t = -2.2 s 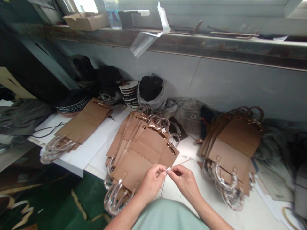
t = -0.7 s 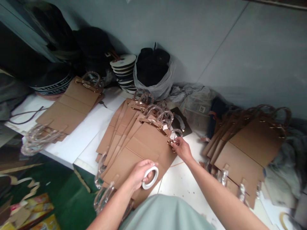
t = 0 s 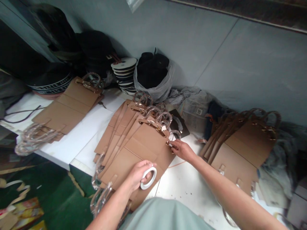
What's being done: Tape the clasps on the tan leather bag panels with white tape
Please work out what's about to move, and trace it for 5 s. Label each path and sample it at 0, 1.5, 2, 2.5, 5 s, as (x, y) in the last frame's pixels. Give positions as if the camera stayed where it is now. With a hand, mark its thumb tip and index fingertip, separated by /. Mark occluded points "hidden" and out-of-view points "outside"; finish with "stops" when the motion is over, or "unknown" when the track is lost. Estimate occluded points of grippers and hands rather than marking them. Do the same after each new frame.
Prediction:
white tape roll: (148, 178) hidden hidden (159, 163) (160, 166)
tan leather bag panel: (135, 157) (135, 157) (150, 144) (149, 144) (144, 149)
small white scrap: (164, 128) (164, 124) (189, 132) (190, 126) (226, 137)
right hand: (175, 148)/(168, 143) (165, 122)/(166, 125) (193, 131)/(193, 134) (197, 122)/(197, 127) (236, 137)/(232, 141)

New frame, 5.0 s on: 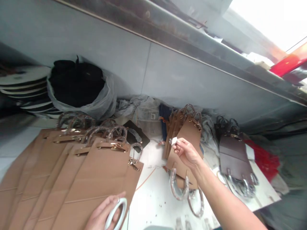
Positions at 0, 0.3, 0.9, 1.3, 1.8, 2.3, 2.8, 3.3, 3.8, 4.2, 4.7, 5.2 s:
white tape roll: (116, 216) outside outside outside outside outside outside outside outside outside outside (128, 229)
small white scrap: (174, 141) (180, 184) outside outside outside outside outside outside hidden hidden hidden hidden
left hand: (120, 198)/(124, 195) outside/(130, 225) outside outside outside outside outside outside outside outside outside (131, 222)/(133, 222)
right hand: (178, 141)/(178, 144) (183, 188)/(183, 185) outside outside outside outside outside outside outside outside outside (137, 214)/(138, 204)

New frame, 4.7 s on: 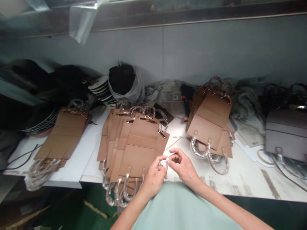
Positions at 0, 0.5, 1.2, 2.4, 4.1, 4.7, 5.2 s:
white tape roll: (164, 165) (154, 151) (148, 146) (140, 129) hidden (129, 149) (131, 150)
tan leather bag panel: (140, 148) (140, 148) (140, 148) (140, 148) (151, 154) (157, 149) (224, 111)
left hand: (168, 165)/(168, 159) (155, 147)/(157, 149) (149, 135)/(150, 139) (141, 121)/(142, 125) unknown
right hand: (168, 159)/(170, 153) (159, 145)/(160, 142) (152, 136)/(152, 138) (145, 117)/(148, 118) (162, 146)/(164, 148) (174, 138)/(170, 139) (244, 99)/(240, 99)

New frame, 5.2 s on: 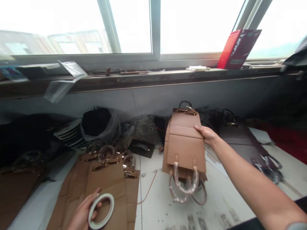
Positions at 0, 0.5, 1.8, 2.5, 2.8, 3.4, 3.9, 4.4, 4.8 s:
white tape roll: (101, 211) outside outside outside outside outside outside (95, 204) (95, 187)
tan leather bag panel: (186, 139) (185, 149) stops
black panel with handle: (141, 148) (141, 148) (141, 148) (141, 148) (140, 152) (128, 156) (66, 167) stops
left hand: (99, 196)/(101, 190) (116, 212)/(117, 209) (105, 225)/(110, 226) (105, 208)/(109, 215) (97, 212)/(101, 216) (94, 216)/(100, 218) (93, 221)/(100, 221) (95, 187)/(103, 184) (90, 177)/(96, 174)
right hand: (193, 129)/(192, 129) (191, 137)/(195, 135) (113, 218)/(114, 211) (116, 201)/(115, 204) (134, 154)/(134, 155) (104, 149)/(109, 150) (60, 154)/(67, 153) (109, 171)/(115, 172) (104, 169)/(107, 171)

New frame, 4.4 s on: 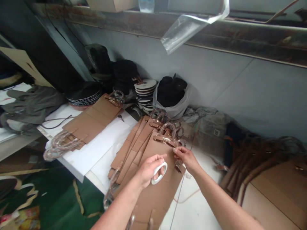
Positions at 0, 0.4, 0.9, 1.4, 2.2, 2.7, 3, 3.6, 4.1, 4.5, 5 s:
white tape roll: (159, 173) (159, 155) (157, 153) (157, 154) (154, 164) (132, 192) (135, 204) (135, 222) outside outside (184, 228)
tan leather bag panel: (157, 182) (157, 182) (157, 182) (157, 182) (157, 182) (157, 182) (157, 182) (160, 191) (183, 215) (187, 209) (187, 209)
left hand: (163, 159)/(167, 159) (159, 143)/(161, 142) (154, 143)/(156, 144) (154, 143)/(156, 143) (153, 150)/(155, 150) (135, 176)/(139, 173) (143, 192)/(143, 190) (143, 204)/(140, 191) (183, 222)/(179, 214) outside/(188, 215) (189, 226)/(183, 211)
right hand: (174, 149)/(175, 152) (168, 142)/(168, 145) (166, 139)/(168, 141) (165, 140)/(166, 142) (163, 147)/(165, 148) (173, 157)/(174, 154) (173, 162)/(172, 157) (189, 171)/(185, 165) (217, 221)/(220, 211) (192, 229)/(190, 229) (190, 227)/outside

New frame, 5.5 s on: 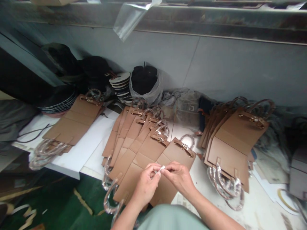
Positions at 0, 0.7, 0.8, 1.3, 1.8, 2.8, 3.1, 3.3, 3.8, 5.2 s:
white tape roll: (157, 174) (152, 167) (151, 168) (153, 180) (154, 180) (153, 180) (153, 180) (153, 180) (154, 179) (151, 159)
left hand: (162, 172)/(163, 173) (155, 164)/(158, 167) (155, 163)/(158, 167) (155, 163)/(158, 168) (155, 163)/(158, 167) (155, 165)/(156, 168) (154, 165)/(156, 169) (155, 165)/(156, 168) (155, 164)/(156, 168) (154, 154)/(155, 152)
right hand: (161, 169)/(163, 173) (159, 164)/(160, 166) (159, 164)/(160, 167) (159, 144)/(161, 147) (160, 141)/(160, 143) (159, 142)/(161, 143) (159, 141)/(160, 143) (159, 142)/(161, 143) (159, 142)/(160, 143) (159, 149)/(160, 150)

